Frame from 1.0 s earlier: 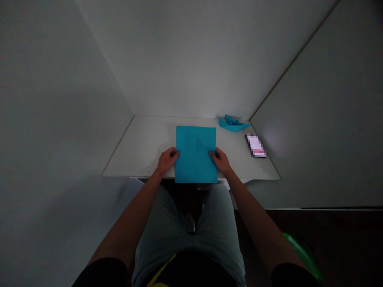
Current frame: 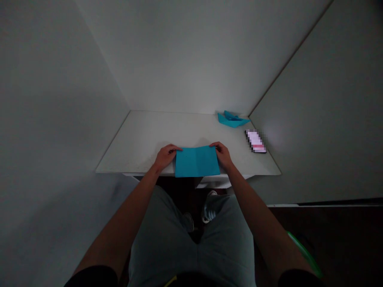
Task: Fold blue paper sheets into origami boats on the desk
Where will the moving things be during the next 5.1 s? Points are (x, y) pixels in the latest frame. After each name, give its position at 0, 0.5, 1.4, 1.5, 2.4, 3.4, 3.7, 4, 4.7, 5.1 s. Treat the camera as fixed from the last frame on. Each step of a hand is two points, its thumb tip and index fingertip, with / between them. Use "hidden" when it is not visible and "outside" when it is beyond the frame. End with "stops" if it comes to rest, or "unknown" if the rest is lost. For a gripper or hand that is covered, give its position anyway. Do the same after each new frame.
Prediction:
blue origami paper sheet: (197, 161) (196, 154) (194, 133) (194, 135) (193, 135) (192, 132) (192, 130) (193, 130) (193, 134) (193, 134)
left hand: (175, 151)/(182, 151) (181, 143)/(182, 139) (186, 129)/(187, 127) (189, 133)/(188, 129) (186, 129)/(186, 130) (189, 139)/(192, 135) (187, 135)/(190, 134) (188, 132)/(189, 133) (188, 131)/(188, 130) (188, 136)/(184, 130)
right hand: (211, 149)/(210, 148) (218, 145)/(214, 146) (200, 125)/(198, 125) (198, 126)/(196, 124) (197, 131)/(196, 126) (196, 139)/(195, 132) (198, 139)/(196, 132) (200, 132)/(200, 134) (201, 131)/(200, 128) (199, 133)/(202, 131)

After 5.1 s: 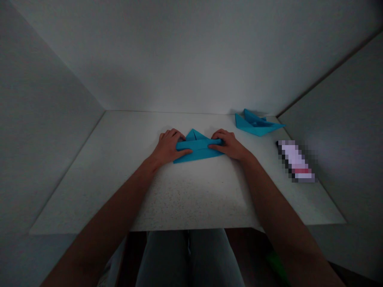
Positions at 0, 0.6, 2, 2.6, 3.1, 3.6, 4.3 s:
blue origami paper sheet: (198, 147) (200, 137) (205, 131) (201, 127) (201, 127) (194, 128) (201, 134)
left hand: (191, 151)/(184, 141) (189, 140)/(187, 137) (179, 137)/(187, 129) (182, 129)/(177, 135) (181, 129)/(180, 133) (178, 125)/(174, 129) (185, 132)/(180, 128)
right hand: (208, 146)/(212, 142) (213, 136)/(218, 134) (228, 123)/(223, 123) (221, 129)/(223, 130) (219, 128)/(220, 129) (219, 137)/(215, 134) (216, 132)/(220, 129)

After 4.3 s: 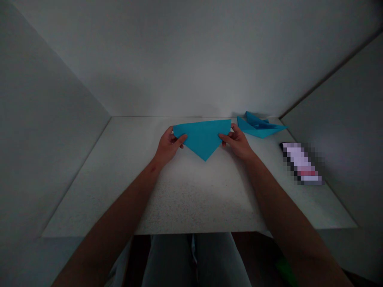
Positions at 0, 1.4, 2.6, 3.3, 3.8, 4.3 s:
blue origami paper sheet: (203, 137) (201, 128) (197, 143) (199, 148) (201, 151) (202, 149)
left hand: (188, 136)/(183, 132) (188, 139)/(184, 133) (193, 150)/(188, 131) (193, 148)/(193, 145) (190, 148)/(194, 142) (195, 153)/(196, 140)
right hand: (219, 136)/(222, 132) (218, 135)/(218, 128) (206, 149)/(199, 147) (208, 148)/(208, 147) (209, 145)/(209, 143) (210, 143)/(213, 141)

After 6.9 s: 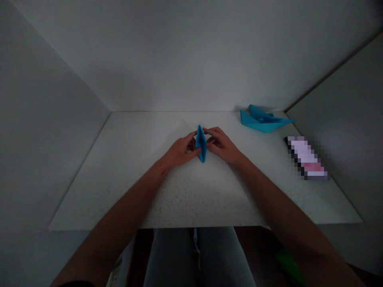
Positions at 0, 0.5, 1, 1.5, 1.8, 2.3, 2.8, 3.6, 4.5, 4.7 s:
blue origami paper sheet: (201, 143) (201, 134) (199, 135) (202, 133) (201, 123) (201, 136) (197, 136) (240, 123) (254, 135) (254, 135)
left hand: (200, 151)/(202, 133) (189, 137)/(195, 132) (194, 136)/(193, 131) (191, 130)/(191, 134) (182, 125)/(179, 130) (192, 131)/(186, 138) (182, 123)/(190, 129) (167, 121)/(177, 128) (171, 122)/(181, 129) (173, 122)/(182, 129)
right hand: (204, 146)/(199, 131) (209, 137)/(204, 131) (206, 138)/(205, 139) (212, 130)/(210, 134) (217, 125)/(220, 130) (211, 132)/(215, 136) (212, 137)/(211, 128) (253, 124)/(252, 129) (286, 117)/(285, 114) (287, 115)/(284, 110)

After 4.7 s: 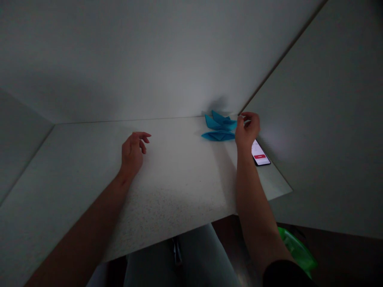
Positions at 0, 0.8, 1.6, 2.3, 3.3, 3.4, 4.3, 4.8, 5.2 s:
blue origami paper sheet: (218, 136) (222, 129) (220, 130) (221, 126) (221, 131) (221, 129) (222, 131) (193, 131) (158, 144)
left hand: (137, 131)/(149, 138) (139, 132)/(153, 138) (141, 132)/(154, 138) (143, 132)/(155, 138) (143, 132)/(155, 138) (143, 132)/(155, 138) (143, 131)/(155, 138) (152, 136)/(156, 135) (144, 132)/(151, 132)
right hand: (238, 118)/(236, 114) (224, 127)/(225, 123) (222, 128)/(221, 124) (223, 127)/(224, 121) (222, 131)/(224, 116) (221, 131)/(223, 116) (221, 141)/(220, 128) (202, 134)/(199, 133) (166, 150)/(163, 146)

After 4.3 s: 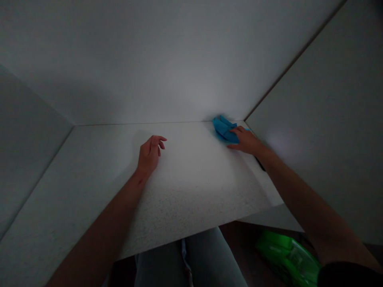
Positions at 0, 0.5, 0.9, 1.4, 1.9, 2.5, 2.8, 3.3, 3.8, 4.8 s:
blue origami paper sheet: (228, 136) (202, 135) (169, 147) (182, 166) (183, 156) (186, 148) (185, 149) (181, 148) (182, 148) (178, 150)
left hand: (157, 135)/(165, 141) (164, 139)/(167, 138) (156, 135)/(162, 135) (174, 146)/(183, 150) (179, 153)/(178, 138) (181, 157)/(172, 134) (182, 155)/(172, 135) (180, 152)/(175, 142) (176, 150)/(175, 140) (172, 143)/(170, 152)
right hand: (227, 145)/(226, 132) (211, 138)/(208, 137) (177, 152)/(173, 148) (174, 161)/(179, 155) (181, 146)/(185, 150) (187, 137)/(195, 143) (184, 139)/(191, 145) (188, 137)/(197, 143) (184, 144)/(189, 148) (184, 148)/(185, 145)

